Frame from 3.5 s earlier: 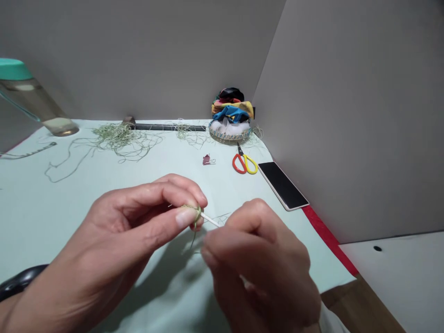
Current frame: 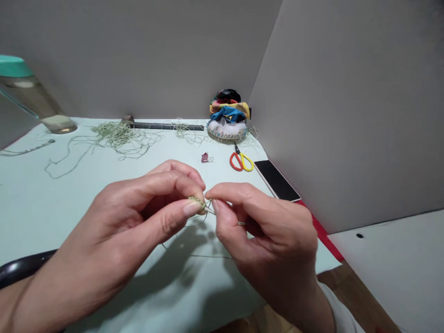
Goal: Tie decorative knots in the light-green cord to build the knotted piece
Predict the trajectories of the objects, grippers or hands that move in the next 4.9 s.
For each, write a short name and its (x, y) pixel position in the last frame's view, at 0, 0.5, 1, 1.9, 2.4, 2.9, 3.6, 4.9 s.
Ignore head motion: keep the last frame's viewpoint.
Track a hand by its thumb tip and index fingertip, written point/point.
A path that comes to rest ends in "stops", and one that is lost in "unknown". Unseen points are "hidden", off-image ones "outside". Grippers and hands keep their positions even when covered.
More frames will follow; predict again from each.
light-green knotted cord piece: (200, 203) (200, 204) (196, 205) (196, 207) (197, 212) (196, 206) (192, 202) (191, 207)
left hand: (197, 201)/(203, 219) (200, 201)/(201, 223) (197, 199)/(195, 225) (194, 199)/(193, 221) (207, 199)/(200, 224) (202, 194)/(205, 221) (198, 197)/(192, 224) unknown
right hand: (223, 203)/(203, 206) (233, 193)/(209, 192) (230, 200)/(231, 198) (208, 235)/(200, 260) (210, 235)/(202, 261) (207, 235)/(200, 251) (212, 243)/(198, 252) (213, 213)/(207, 214)

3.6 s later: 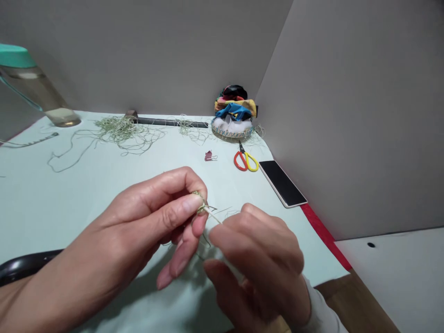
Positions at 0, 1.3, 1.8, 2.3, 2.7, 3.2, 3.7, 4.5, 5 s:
light-green knotted cord piece: (201, 203) (202, 209) (205, 214) (206, 212) (203, 210) (202, 209) (202, 211) (202, 206) (207, 209)
right hand: (222, 247)/(207, 255) (225, 216)/(218, 217) (235, 209)/(230, 217) (227, 209)/(228, 219) (223, 208)/(223, 218) (228, 199)/(225, 203) (230, 223)/(230, 248) (215, 221)/(218, 237) (221, 220)/(218, 233)

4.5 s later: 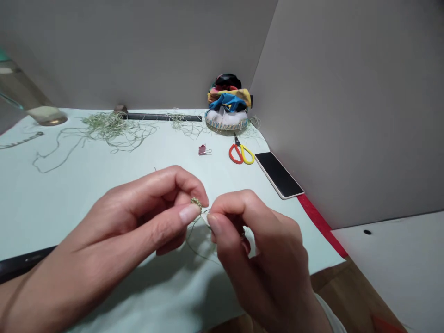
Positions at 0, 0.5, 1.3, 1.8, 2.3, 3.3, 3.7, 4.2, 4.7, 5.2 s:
light-green knotted cord piece: (197, 203) (202, 205) (207, 207) (204, 221) (201, 215) (202, 218) (202, 220) (205, 213) (208, 215) (212, 222)
right hand: (211, 218)/(214, 233) (217, 217)/(214, 229) (218, 224)/(212, 235) (199, 229)/(212, 234) (207, 222)/(210, 230) (220, 205)/(218, 229) (226, 207)/(219, 216) (206, 237)/(197, 246) (209, 247)/(202, 273) (201, 260)/(211, 289)

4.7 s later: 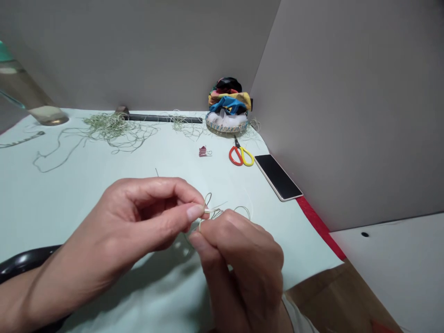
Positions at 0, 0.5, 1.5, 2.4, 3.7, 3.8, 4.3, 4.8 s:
light-green knotted cord piece: (205, 212) (209, 218) (202, 223) (198, 221) (192, 218) (192, 222) (200, 224) (196, 225)
left hand: (208, 206)/(199, 224) (211, 209)/(200, 238) (210, 210)/(204, 240) (206, 211)/(201, 243) (195, 221)/(210, 240) (192, 224)/(202, 247) (202, 215)/(199, 247) (204, 216)/(190, 253)
right hand: (206, 242)/(198, 266) (197, 254)/(206, 280) (206, 222)/(213, 229) (202, 218)/(207, 221) (202, 214)/(203, 223) (201, 216)/(205, 236) (200, 215)/(209, 209) (207, 237)/(205, 240)

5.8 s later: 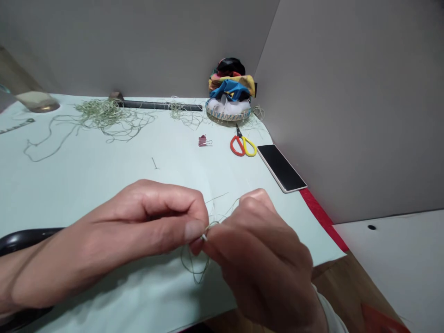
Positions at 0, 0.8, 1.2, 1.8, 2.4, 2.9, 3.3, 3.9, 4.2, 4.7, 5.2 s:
light-green knotted cord piece: (205, 234) (201, 219) (205, 210) (205, 215) (214, 205) (198, 207) (183, 200) (196, 196) (196, 195) (195, 195) (198, 191)
left hand: (219, 235)/(183, 256) (212, 212)/(203, 239) (218, 208)/(212, 219) (209, 212)/(213, 230) (233, 208)/(225, 220) (218, 208)/(207, 223) (204, 219)/(192, 213) (193, 202)/(195, 203) (195, 183)/(198, 193) (195, 193)/(193, 212) (198, 191)/(198, 205)
right hand: (218, 238)/(211, 262) (210, 225)/(218, 255) (214, 229)/(211, 240) (224, 233)/(214, 253) (216, 223)/(206, 247) (217, 214)/(216, 200) (190, 206)/(199, 215) (195, 192)/(201, 198) (197, 190)/(203, 197) (192, 197)/(201, 200) (197, 190)/(201, 195)

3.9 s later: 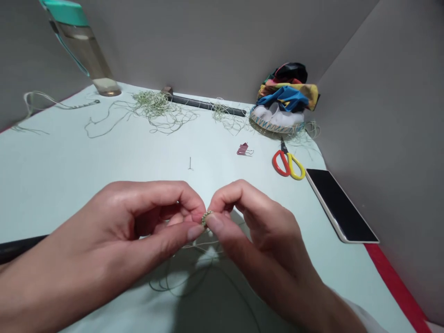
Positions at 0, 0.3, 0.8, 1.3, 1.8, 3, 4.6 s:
left hand: (199, 227)/(203, 229) (209, 198)/(212, 213) (205, 215)/(196, 240) (211, 214)/(205, 233) (201, 212)/(200, 222) (203, 221)/(198, 230) (197, 226)/(187, 238)
right hand: (205, 214)/(211, 227) (209, 211)/(215, 226) (198, 220)/(211, 228) (208, 212)/(214, 221) (203, 220)/(216, 226) (198, 221)/(216, 232) (194, 235)/(211, 236)

